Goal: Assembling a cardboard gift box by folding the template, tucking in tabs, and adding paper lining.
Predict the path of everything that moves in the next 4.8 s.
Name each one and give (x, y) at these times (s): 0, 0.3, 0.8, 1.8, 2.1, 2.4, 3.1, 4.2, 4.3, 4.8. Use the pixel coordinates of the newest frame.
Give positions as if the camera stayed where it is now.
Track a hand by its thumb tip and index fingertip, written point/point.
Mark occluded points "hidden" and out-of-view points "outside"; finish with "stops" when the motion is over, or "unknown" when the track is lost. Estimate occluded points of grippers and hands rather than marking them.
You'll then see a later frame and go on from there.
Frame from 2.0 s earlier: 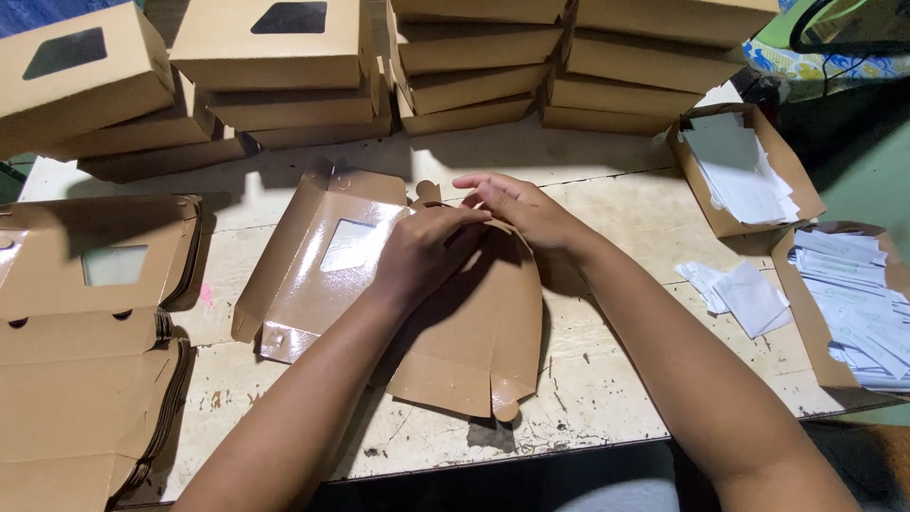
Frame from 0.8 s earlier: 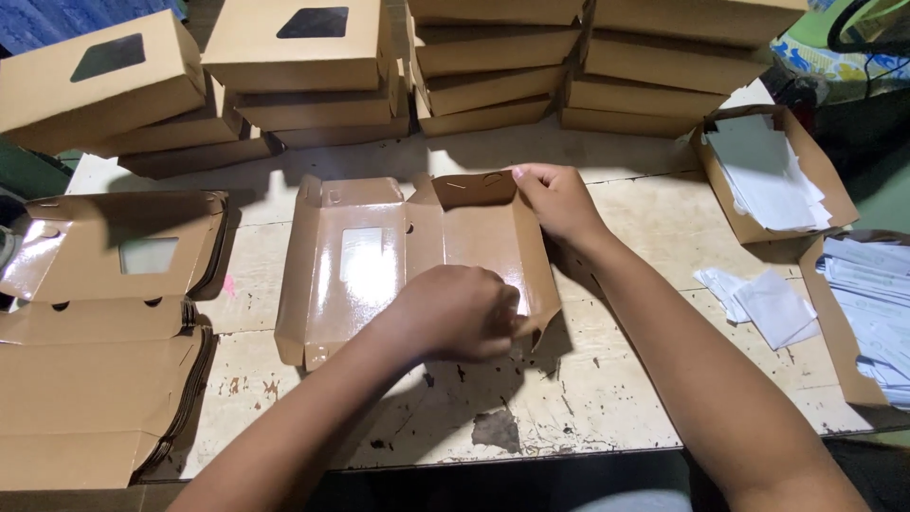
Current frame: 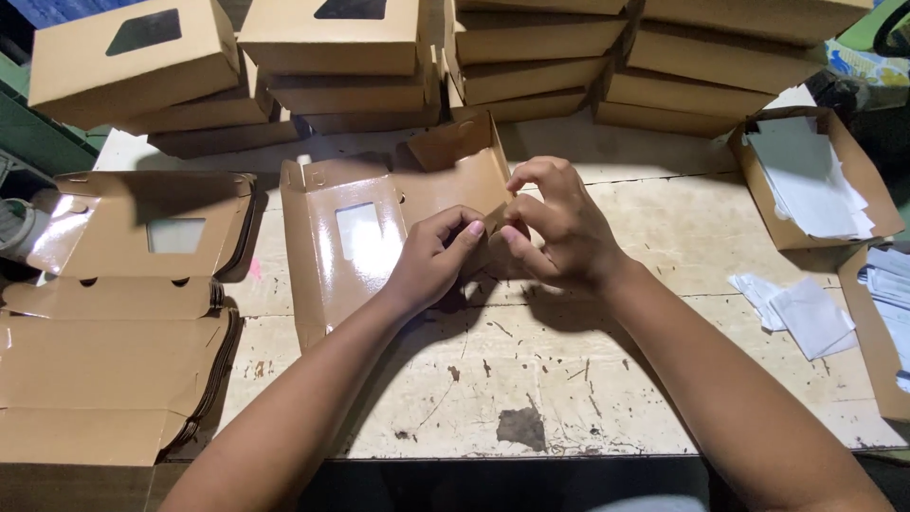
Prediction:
brown cardboard gift box with window: (398, 228) (397, 227) (398, 226) (400, 230) (394, 225) (392, 212) (340, 144) (552, 209) (551, 210) (547, 214)
left hand: (482, 220)/(496, 228) (484, 221)/(500, 227) (483, 222)/(498, 228) (496, 236)/(500, 235) (498, 237)/(473, 216) (564, 381)/(558, 373) (356, 227)/(386, 215) (470, 217)/(473, 184) (464, 211)/(469, 180) (456, 204)/(460, 170)
right hand: (504, 230)/(521, 227) (497, 229)/(516, 221) (508, 233)/(496, 212) (505, 248)/(488, 212) (502, 242)/(510, 221) (504, 243)/(506, 235) (491, 242)/(505, 238) (490, 241)/(495, 226) (531, 237)/(533, 225) (560, 267)/(561, 257)

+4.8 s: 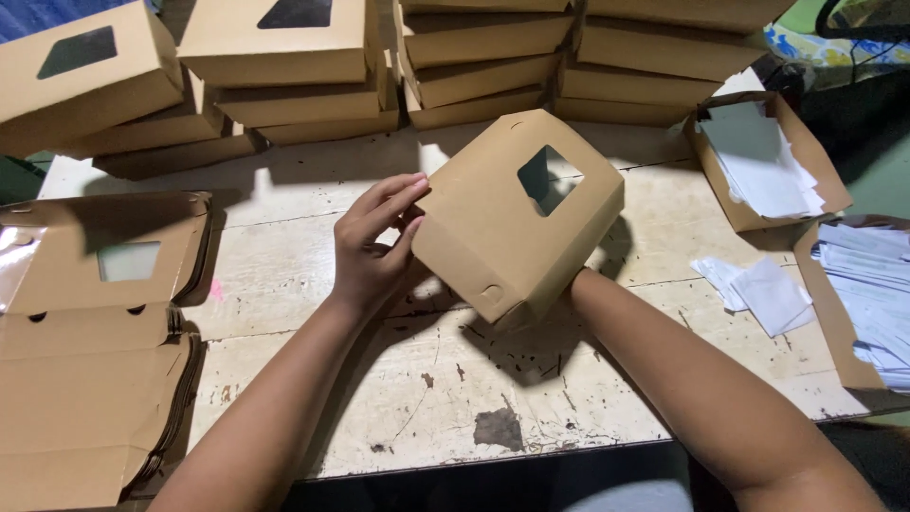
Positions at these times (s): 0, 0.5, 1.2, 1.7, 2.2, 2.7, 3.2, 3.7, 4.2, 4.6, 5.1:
brown cardboard gift box with window: (518, 216) (528, 214) (538, 224) (452, 201) (422, 177) (429, 164) (418, 203) (396, 173) (399, 174) (404, 168) (422, 178)
left hand: (423, 214)/(424, 180) (428, 217)/(429, 180) (442, 225)/(436, 199) (383, 200)/(379, 179) (326, 184)/(341, 204) (342, 185)/(321, 162) (309, 185)/(220, 180) (469, 254)/(436, 247) (458, 256)/(449, 255) (460, 255)/(448, 261) (486, 275)/(465, 273)
right hand: (536, 267)/(537, 257) (542, 270)/(542, 262) (487, 229)/(486, 224) (469, 223)/(466, 221) (534, 148)/(527, 163) (523, 160)/(521, 183) (513, 192)/(499, 187) (472, 235)/(465, 217) (465, 238)/(472, 227) (470, 245)/(468, 234) (508, 197)/(522, 170)

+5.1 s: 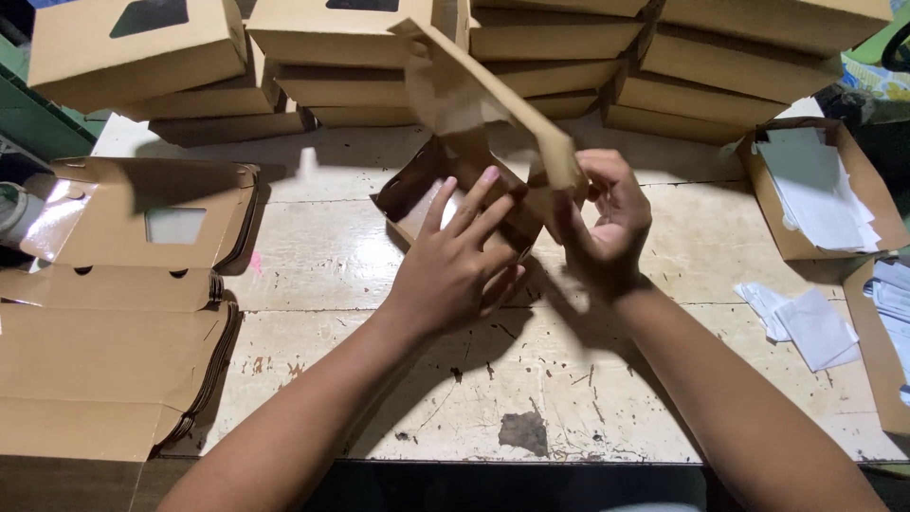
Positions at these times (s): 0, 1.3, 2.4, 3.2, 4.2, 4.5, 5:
brown cardboard gift box with window: (469, 164) (420, 185) (420, 196) (419, 193) (534, 207) (536, 201) (574, 209)
left hand: (522, 267)/(500, 263) (489, 224)/(493, 227) (490, 227)/(493, 220) (494, 221)/(501, 218) (422, 172)/(369, 141) (426, 184)/(420, 138) (483, 224)/(486, 209)
right hand: (556, 190)/(571, 165) (499, 233)/(510, 214) (509, 219)/(516, 219) (506, 224)/(518, 210) (639, 148)/(666, 161) (653, 130)/(672, 132) (501, 251)/(516, 239)

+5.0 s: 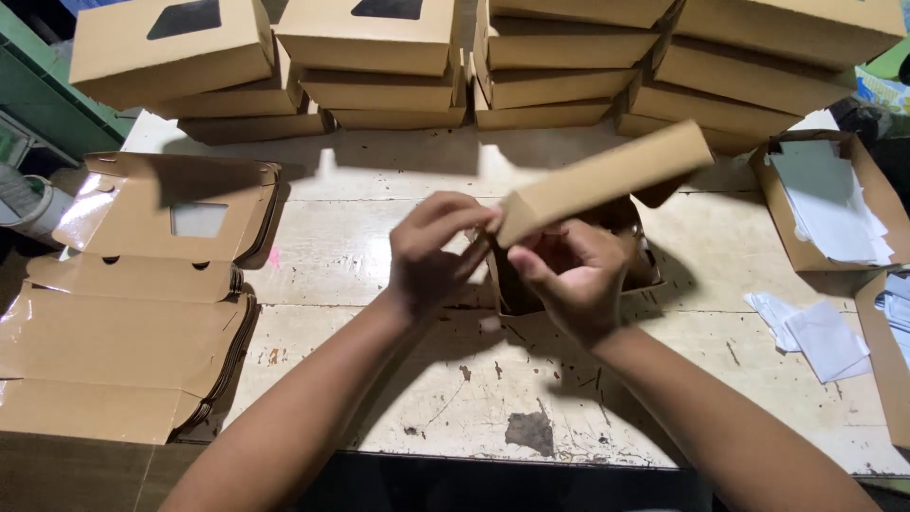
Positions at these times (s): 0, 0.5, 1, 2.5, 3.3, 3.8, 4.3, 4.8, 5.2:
brown cardboard gift box with window: (586, 216) (583, 220) (584, 221) (508, 239) (527, 225) (487, 230) (478, 232) (504, 231) (518, 212)
white paper lining sheet: hidden hidden hidden (819, 193) (502, 280) (498, 296) (490, 291) (511, 292) (497, 275)
narrow white paper strip: hidden hidden hidden hidden hidden hidden outside outside (506, 276)
left hand: (496, 228)/(499, 214) (498, 224)/(491, 217) (505, 231)/(498, 220) (430, 223)/(447, 201) (439, 203)/(453, 179) (419, 208)/(427, 195) (414, 205)/(412, 206) (432, 213)/(444, 176) (430, 203)/(440, 159)
right hand: (513, 255)/(527, 244) (517, 224)/(519, 231) (524, 222)/(521, 224) (813, 202)/(855, 192) (498, 333)/(508, 306) outside/(909, 252) outside outside (519, 272)/(529, 259)

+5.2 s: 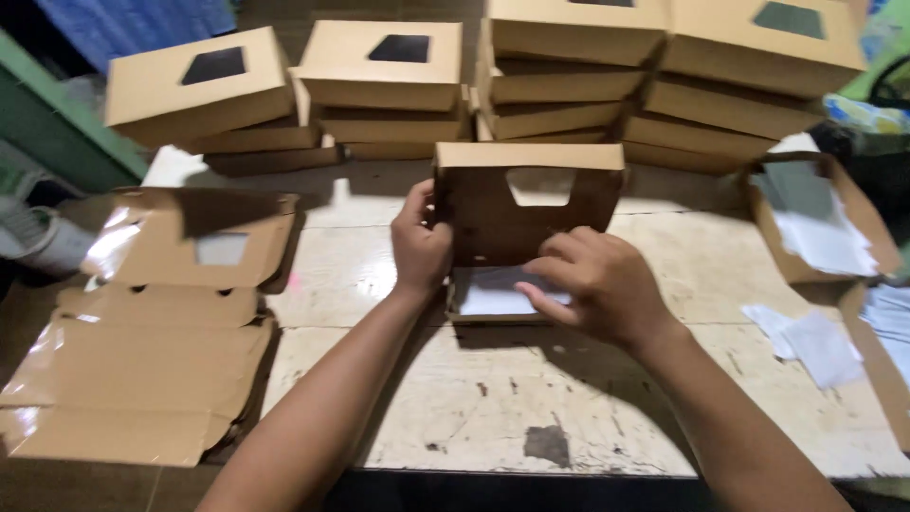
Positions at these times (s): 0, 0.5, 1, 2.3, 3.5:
brown cardboard gift box with window: (523, 230) (532, 232) (551, 237) (554, 248) (458, 110)
white paper lining sheet: (505, 290) (524, 252) hidden hidden hidden
left hand: (440, 223)/(449, 183) (455, 196)/(469, 186) (497, 277)/(501, 178) (496, 243)/(486, 205) (465, 228)/(476, 202)
right hand: (527, 286)/(536, 273) (594, 289)/(647, 167) (578, 291)/(562, 216) (565, 246)/(582, 215) (514, 203)/(468, 44)

